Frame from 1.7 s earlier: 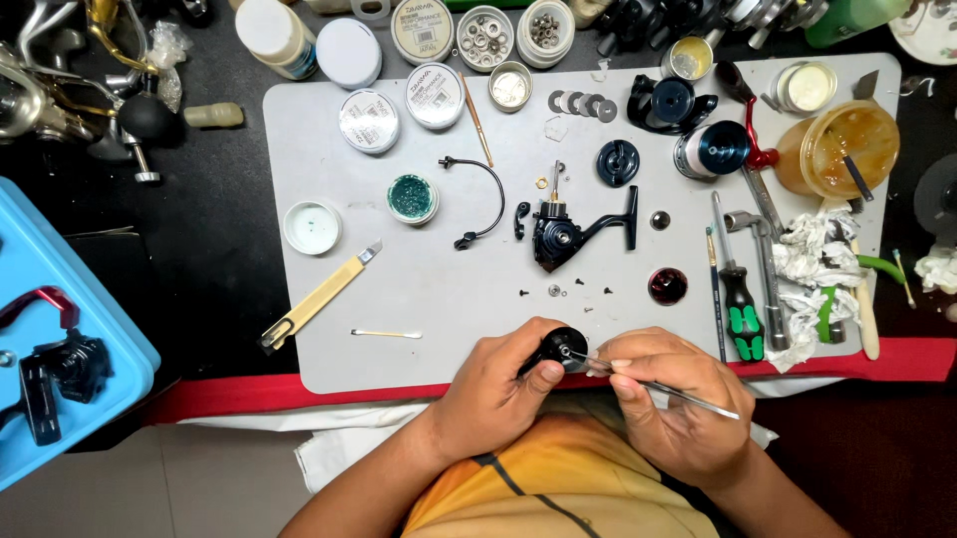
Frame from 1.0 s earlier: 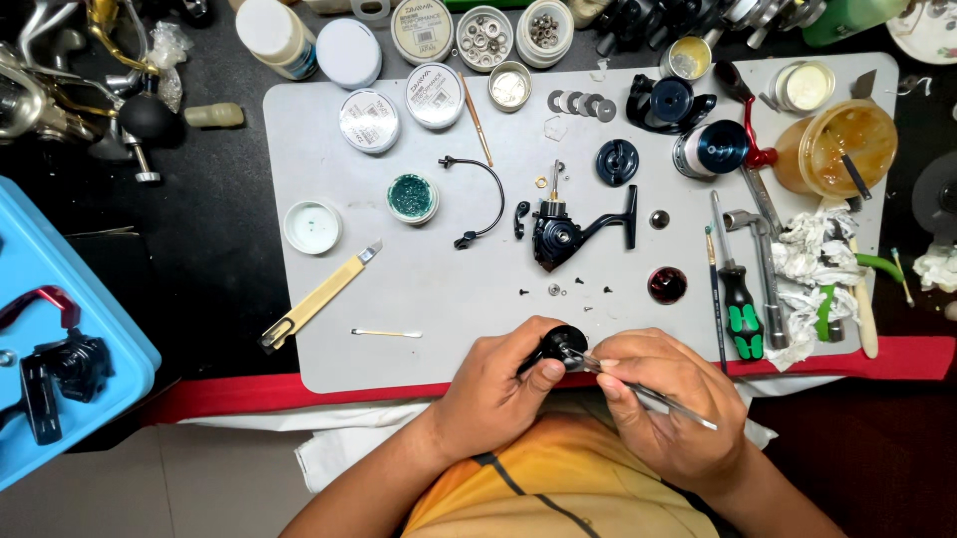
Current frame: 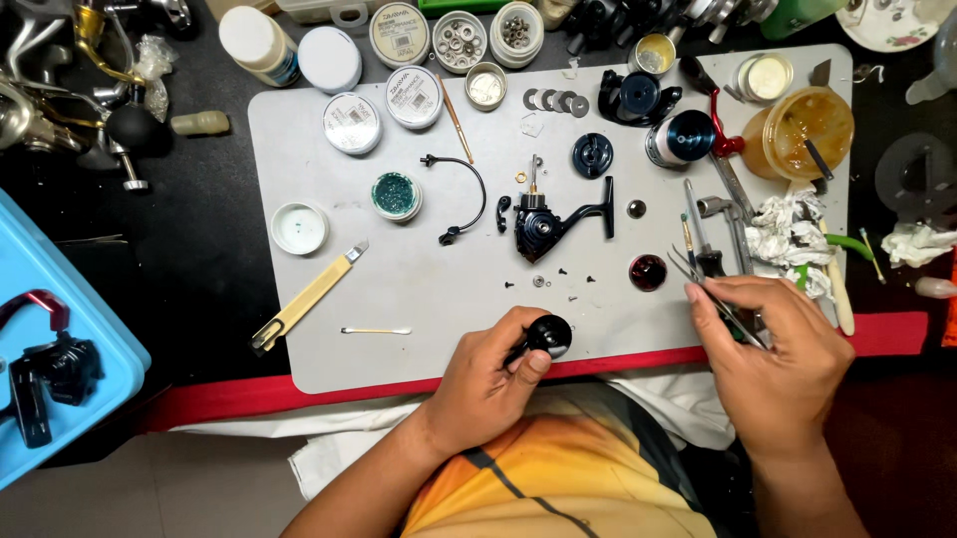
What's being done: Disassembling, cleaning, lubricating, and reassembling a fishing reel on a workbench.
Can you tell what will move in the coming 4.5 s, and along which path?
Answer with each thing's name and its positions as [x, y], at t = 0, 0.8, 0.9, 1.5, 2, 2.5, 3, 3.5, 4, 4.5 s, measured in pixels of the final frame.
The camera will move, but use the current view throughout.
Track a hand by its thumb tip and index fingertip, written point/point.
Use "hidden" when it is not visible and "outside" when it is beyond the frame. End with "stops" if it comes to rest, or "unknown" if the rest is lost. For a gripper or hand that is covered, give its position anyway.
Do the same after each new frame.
black reel handle with knob: [546, 336] [567, 336] [568, 337] [567, 332] [560, 330] [506, 324] [538, 342] [558, 344] [557, 343] [558, 355]
metal tweezers: [718, 300] [682, 275] stops
left hand: [545, 350]/[553, 337] [546, 350]/[565, 303] [550, 349]/[558, 298] [555, 344]/[545, 284] [545, 341]/[542, 279] [500, 354]/[523, 292] [537, 358]/[548, 346] [554, 358]/[574, 348] [548, 357]/[560, 361] [550, 364]/[577, 353]
right hand: [696, 283]/[712, 290] [608, 362]/[614, 334] [592, 364]/[594, 341] [596, 354]/[613, 339] [598, 339]/[601, 335] [580, 366]/[569, 325] [632, 329]/[600, 322] [589, 354]/[570, 336] [571, 347]/[566, 333] [697, 298]/[706, 290]

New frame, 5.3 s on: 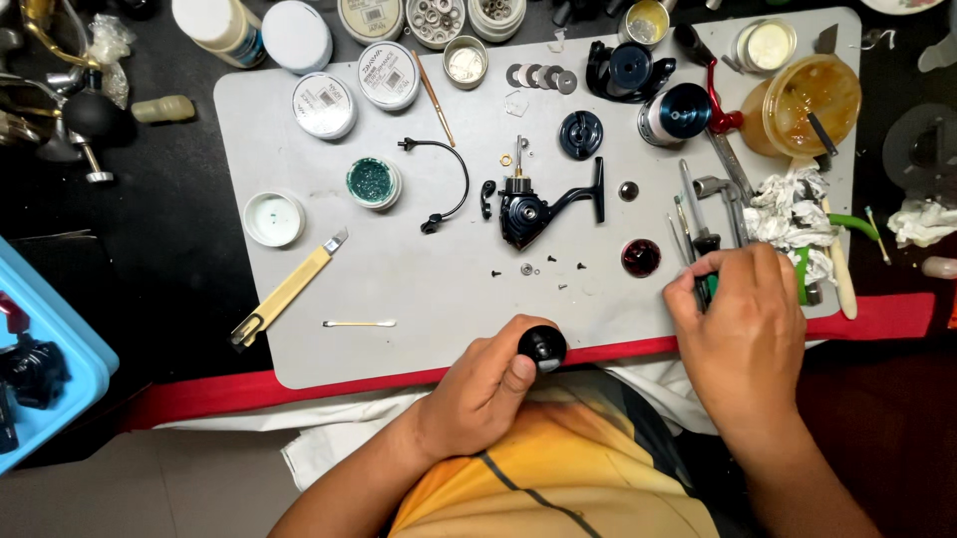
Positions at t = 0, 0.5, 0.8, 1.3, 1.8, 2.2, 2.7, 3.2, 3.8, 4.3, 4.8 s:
black reel handle with knob: [541, 347] [543, 341] [545, 339] [549, 331] [547, 331] [526, 344] [501, 322] [498, 324] [464, 327] stops
metal tweezers: [683, 254] [704, 295] [697, 291] [671, 295] [659, 336] [700, 286] [664, 262] [668, 270] stops
left hand: [527, 359]/[558, 347] [531, 352]/[558, 344] [532, 347]/[555, 346] [532, 338]/[559, 339] [533, 337]/[554, 347] [522, 361]/[535, 335] [514, 339]/[503, 290] [521, 339]/[506, 292] [454, 331]/[424, 275] outside outside
right hand: [695, 277]/[707, 275] [702, 302]/[699, 285] [703, 299]/[697, 289] [686, 300]/[670, 293] [656, 343]/[648, 336] [691, 282]/[705, 289] [670, 289]/[676, 293] [685, 309]/[689, 295] [601, 400]/[594, 392] [573, 407]/[560, 399] [563, 366]/[545, 362]

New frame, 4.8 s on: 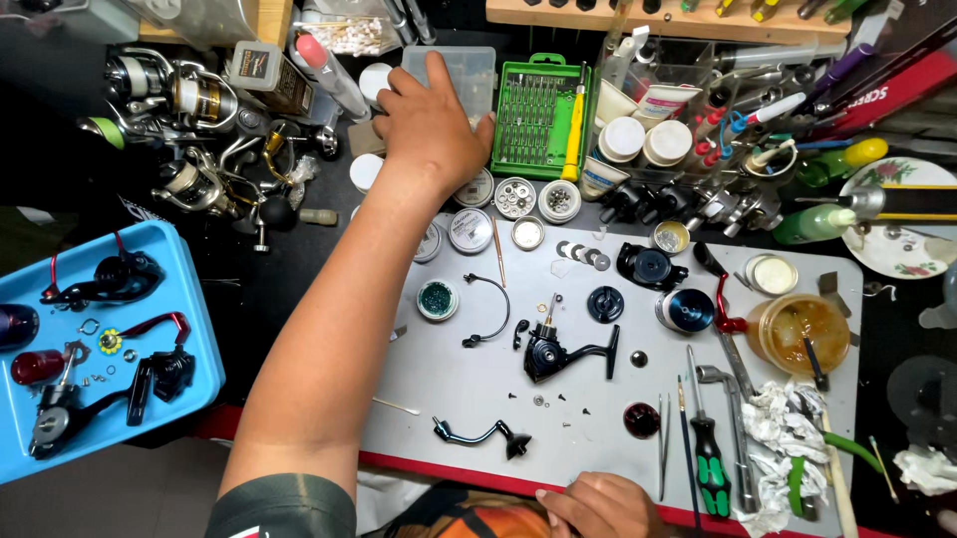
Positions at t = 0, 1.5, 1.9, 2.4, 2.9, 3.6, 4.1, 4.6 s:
clear plastic parts box: [456, 90] [444, 123] [404, 357] [542, 469] [502, 506] outside outside outside
left hand: [489, 118]/[430, 72] [505, 124]/[435, 45] [520, 228]/[430, 113] [566, 511]/[497, 374] [491, 479]/[516, 434] outside/[534, 484] [474, 522]/[560, 504] [486, 485]/[566, 505]
right hand: [555, 505]/[540, 495] [551, 503]/[548, 490] [591, 522]/[572, 484] [567, 515]/[614, 400] [574, 536]/[575, 481] [587, 529]/[597, 480] outside [694, 490]/[705, 462]

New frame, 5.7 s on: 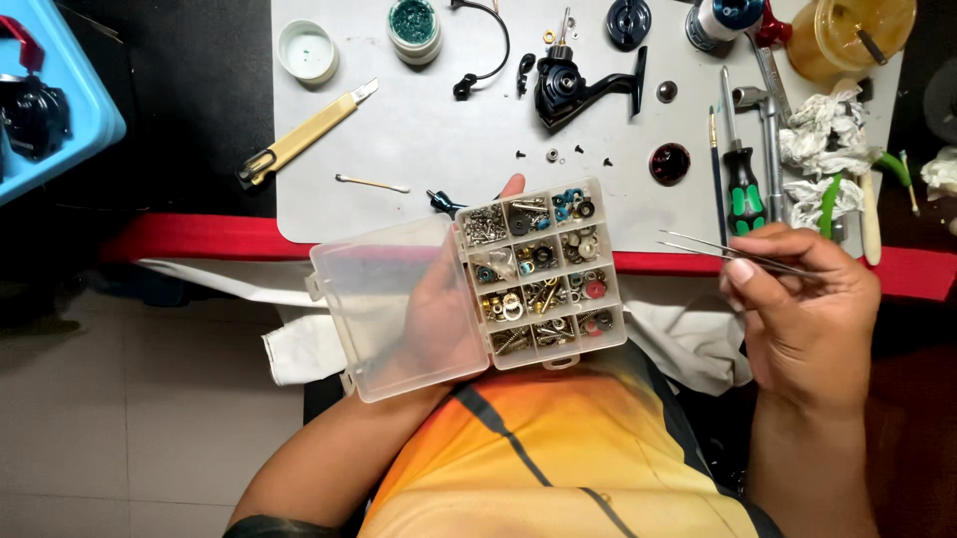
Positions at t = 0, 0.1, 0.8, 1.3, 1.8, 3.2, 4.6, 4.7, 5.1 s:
metal tweezers: [743, 257] [763, 253] [656, 345] [652, 338] [682, 343] [704, 346] [719, 257] [716, 258] [719, 221]
left hand: [458, 220]/[520, 182] [453, 217]/[517, 174] [449, 238]/[510, 188] [454, 240]/[507, 190] [445, 235]/[502, 190] [447, 238]/[504, 194] [444, 243]/[497, 192] stops
right hand: [731, 267]/[746, 248] [752, 265]/[765, 248] [633, 335]/[643, 311] [626, 328]/[634, 306] [665, 344]/[683, 331] [689, 342]/[688, 348] [725, 248]/[708, 275] [722, 245]/[710, 272] [694, 265]/[700, 240]

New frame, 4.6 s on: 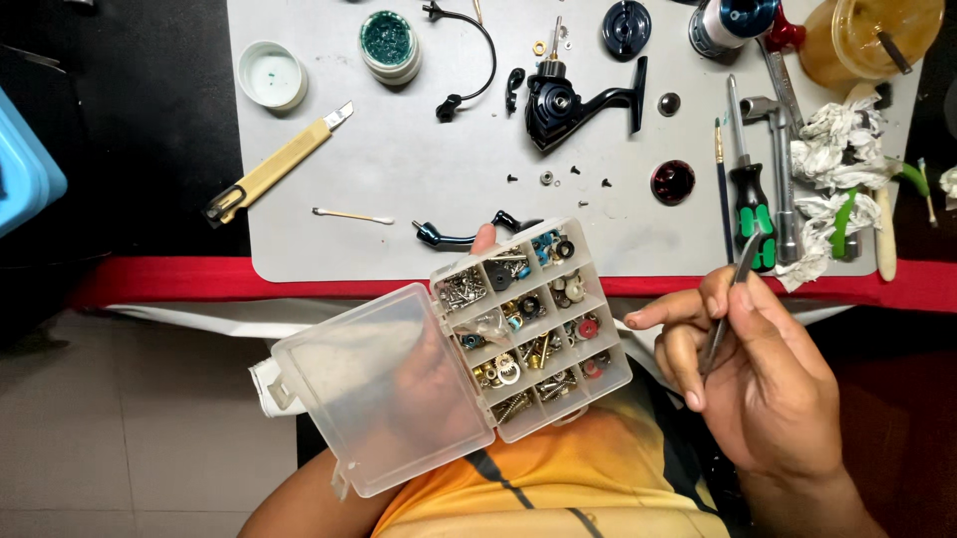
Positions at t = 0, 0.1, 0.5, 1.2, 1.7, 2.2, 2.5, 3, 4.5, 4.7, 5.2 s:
metal tweezers: [728, 303] [725, 305] [729, 268] [742, 268] [739, 253] [734, 243] [733, 243] [698, 255] [690, 360] [659, 362] [667, 356]
left hand: [432, 297]/[488, 232] [436, 297]/[488, 233] [431, 298]/[486, 232] [435, 292]/[489, 233] [431, 287]/[486, 228] [425, 286]/[483, 228] [426, 286]/[484, 226] [414, 285]/[476, 229] [435, 292]/[490, 229] stops
right hand: [735, 295]/[717, 323] [732, 292]/[719, 321] [703, 320]/[708, 287] [699, 317]/[700, 300] [702, 301]/[714, 295] [705, 290]/[714, 286] [702, 293]/[707, 285] [655, 242]/[651, 238] [653, 366]/[654, 344] [622, 361]/[620, 342] [628, 348]/[630, 333]

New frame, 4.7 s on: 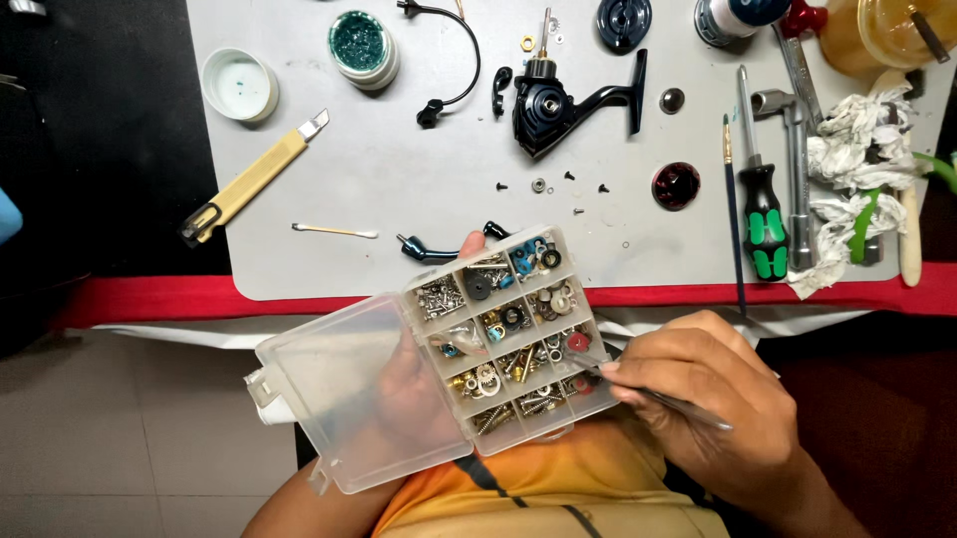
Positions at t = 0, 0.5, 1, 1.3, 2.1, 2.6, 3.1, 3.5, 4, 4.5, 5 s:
metal tweezers: [653, 392] [662, 385] [681, 389] [653, 385] [677, 402] [676, 402] [711, 405] [666, 401] [681, 403] [699, 416] [666, 391]
clear plastic parts box: [510, 341] [513, 345] [513, 344] [514, 345] [515, 348] [514, 349] [514, 348] [518, 355] [515, 360] [517, 361] [526, 369]
left hand: [413, 315]/[476, 240] [413, 311]/[481, 246] [415, 314]/[481, 244] [414, 320]/[484, 246] [415, 311]/[485, 248] [415, 314]/[484, 249] [413, 320]/[482, 246] [420, 317]/[487, 250] [417, 322]/[491, 251] [412, 323]/[492, 259] [424, 328]/[499, 261]
right hand: [614, 389]/[613, 369] [621, 374]/[624, 359] [643, 381]/[640, 368] [614, 378]/[609, 360] [640, 399]/[633, 384] [642, 400]/[633, 384] [674, 403]/[666, 385] [635, 394]/[637, 375] [637, 390]/[636, 373] [658, 399]/[669, 380] [624, 372]/[631, 361]

